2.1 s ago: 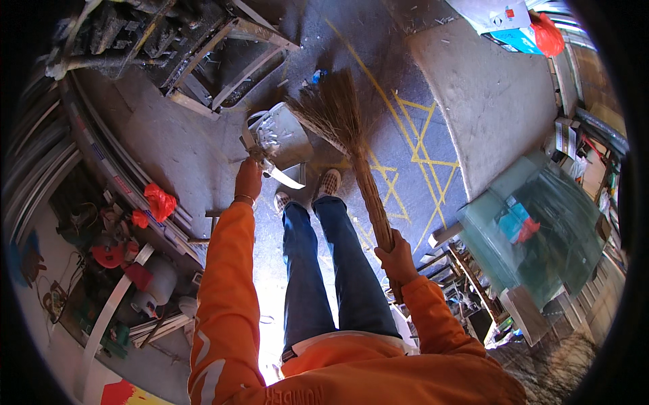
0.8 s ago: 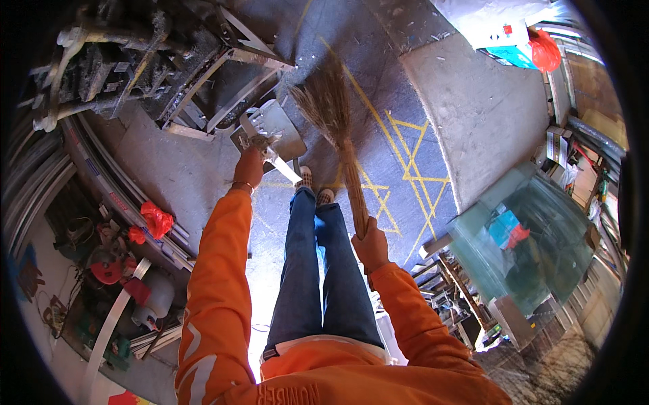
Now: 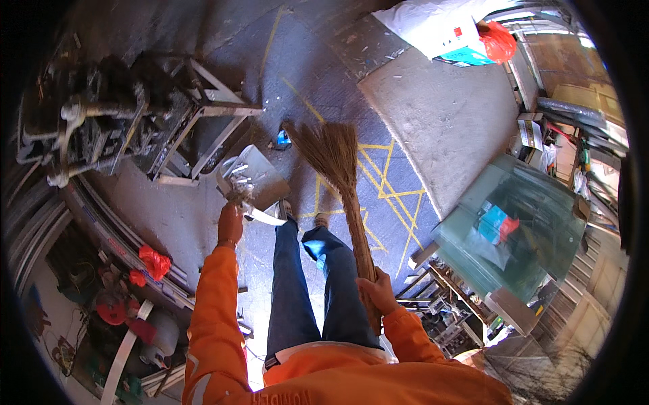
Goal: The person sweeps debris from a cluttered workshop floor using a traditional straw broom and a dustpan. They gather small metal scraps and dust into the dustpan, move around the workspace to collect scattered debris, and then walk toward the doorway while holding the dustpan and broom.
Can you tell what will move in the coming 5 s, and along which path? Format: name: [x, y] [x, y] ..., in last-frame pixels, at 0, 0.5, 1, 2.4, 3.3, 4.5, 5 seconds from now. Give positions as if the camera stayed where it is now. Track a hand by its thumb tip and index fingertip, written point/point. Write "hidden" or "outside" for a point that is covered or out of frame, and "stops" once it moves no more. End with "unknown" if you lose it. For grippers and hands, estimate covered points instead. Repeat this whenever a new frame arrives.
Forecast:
straw broom: [346, 186] [405, 158] [451, 105] [422, 71] [402, 55] [408, 69] [380, 26]
metal dustpan with long handle: [251, 180] [279, 158] [324, 111] [314, 67] [331, 50] [327, 60] [316, 70]
left hand: [241, 211]/[239, 200] [258, 194]/[250, 182] [298, 140]/[289, 121] [300, 84]/[293, 79] [319, 52]/[310, 45] [315, 78]/[308, 72] [302, 91]/[294, 81]
right hand: [358, 280]/[361, 276] [415, 236]/[412, 239] [452, 163]/[450, 167] [433, 127]/[432, 132] [420, 110]/[418, 110] [449, 132]/[446, 128] [407, 74]/[408, 71]

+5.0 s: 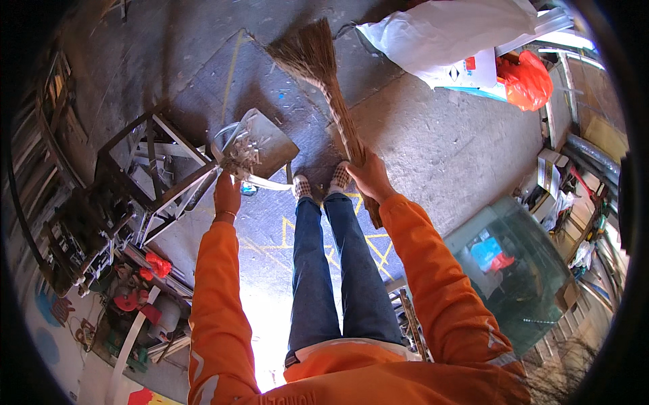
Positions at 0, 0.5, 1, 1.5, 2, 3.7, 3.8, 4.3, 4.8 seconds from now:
straw broom: [329, 86] [353, 146] [337, 173] [338, 94] [347, 112] [232, 57] [212, 74] [246, 110] [219, 104]
metal dustpan with long handle: [256, 148] [252, 148] [254, 145] [263, 116] [258, 110] [232, 145] [242, 158] [244, 174] [236, 174]
left hand: [239, 180]/[229, 170] [242, 178]/[234, 170] [245, 174]/[236, 169] [244, 130]/[234, 123] [239, 128]/[230, 120] [251, 167]/[246, 169] [258, 179]/[251, 181] [251, 184]/[250, 187] [244, 191]/[237, 195]
right hand: [351, 167]/[359, 155] [379, 246]/[389, 227] [369, 275]/[380, 253] [358, 187]/[370, 169] [376, 216]/[384, 196] [334, 68]/[338, 61] [302, 74]/[300, 64] [331, 77]/[306, 66] [299, 94]/[287, 77]

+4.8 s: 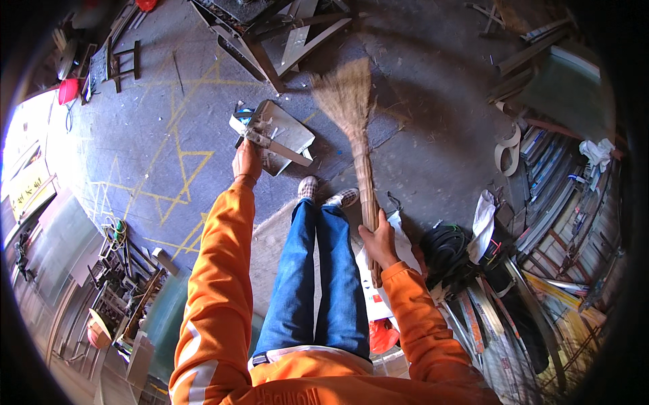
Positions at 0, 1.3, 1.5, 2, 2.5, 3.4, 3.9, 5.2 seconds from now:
straw broom: [358, 137] [403, 155] [431, 130] [432, 128] [438, 83] [429, 97] [425, 79] [445, 139]
metal dustpan with long handle: [277, 137] [296, 132] [324, 119] [364, 95] [364, 88] [347, 82] [355, 80] [365, 97]
left hand: [259, 147]/[253, 136] [277, 147]/[274, 143] [303, 131]/[299, 127] [354, 97]/[345, 89] [345, 95]/[337, 86] [334, 86]/[324, 77] [334, 81]/[326, 74] [348, 113]/[344, 106]
right hand: [362, 227]/[374, 210] [393, 253]/[396, 242] [418, 214]/[420, 214] [448, 217]/[447, 208] [444, 159]/[445, 148] [460, 185]/[456, 173] [442, 155]/[448, 141] [456, 225]/[465, 207]

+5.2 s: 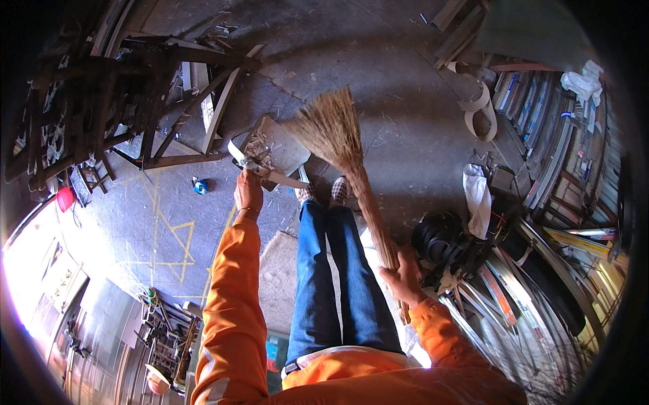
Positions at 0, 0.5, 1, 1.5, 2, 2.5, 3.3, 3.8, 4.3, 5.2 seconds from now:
straw broom: [353, 170] [335, 166] [378, 170] [417, 119] [428, 50] outside hidden hidden outside outside
metal dustpan with long handle: [270, 152] [261, 151] [274, 143] [288, 121] [294, 127] [288, 132] [305, 124] [322, 102] [312, 69] [283, 43]
left hand: [258, 176]/[253, 171] [253, 169]/[249, 166] [259, 180]/[255, 175] [274, 157]/[265, 152] [283, 174]/[268, 164] [281, 164]/[266, 155] [325, 169]/[313, 172] [351, 141]/[341, 144] [343, 93]/[332, 104] [316, 52]/[306, 60]
right hand: [382, 262]/[392, 240] [376, 259]/[380, 238] [394, 278]/[395, 280] [447, 227]/[445, 229] [474, 151]/[473, 160] [440, 20]/[446, 38] unknown

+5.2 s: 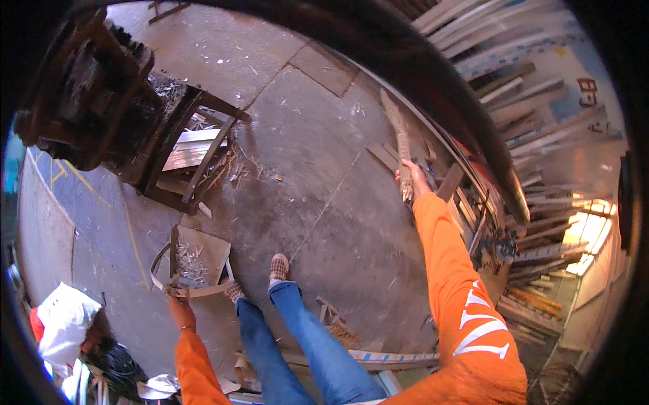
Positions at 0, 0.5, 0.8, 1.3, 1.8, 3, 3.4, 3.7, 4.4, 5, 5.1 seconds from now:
straw broom: [401, 134] [362, 162] [359, 142] [319, 163] [292, 177] [277, 230] [271, 252] [274, 216] [259, 250] [256, 253] [251, 261]
right hand: [403, 160]/[401, 166] [389, 217]/[388, 223] [393, 205]/[390, 213] [351, 225]/[352, 227] [323, 246]/[326, 241] [314, 310]/[319, 288] [317, 333]/[323, 309] [301, 296]/[310, 273] [299, 323]/[305, 300] [298, 332]/[305, 308] [294, 333]/[300, 310]

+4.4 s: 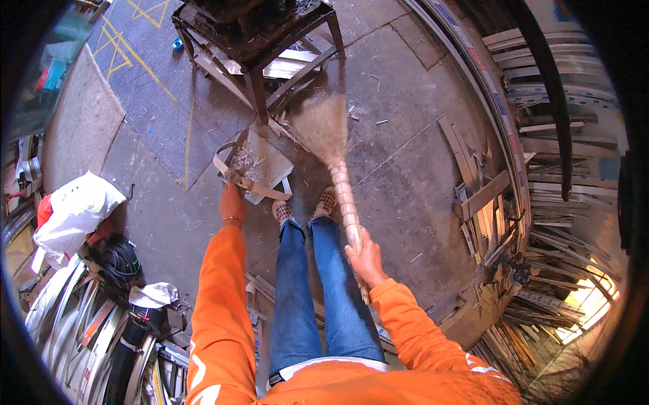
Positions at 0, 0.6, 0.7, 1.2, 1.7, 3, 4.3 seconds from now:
straw broom: [337, 165] [335, 166] [326, 172] [330, 167] [386, 158] [396, 157] [397, 181]
right hand: [349, 248]/[361, 227] [347, 254]/[360, 233] [342, 255]/[354, 234] [350, 253]/[361, 232] [385, 246]/[389, 233] [383, 223]/[384, 221] [390, 264]/[391, 262]

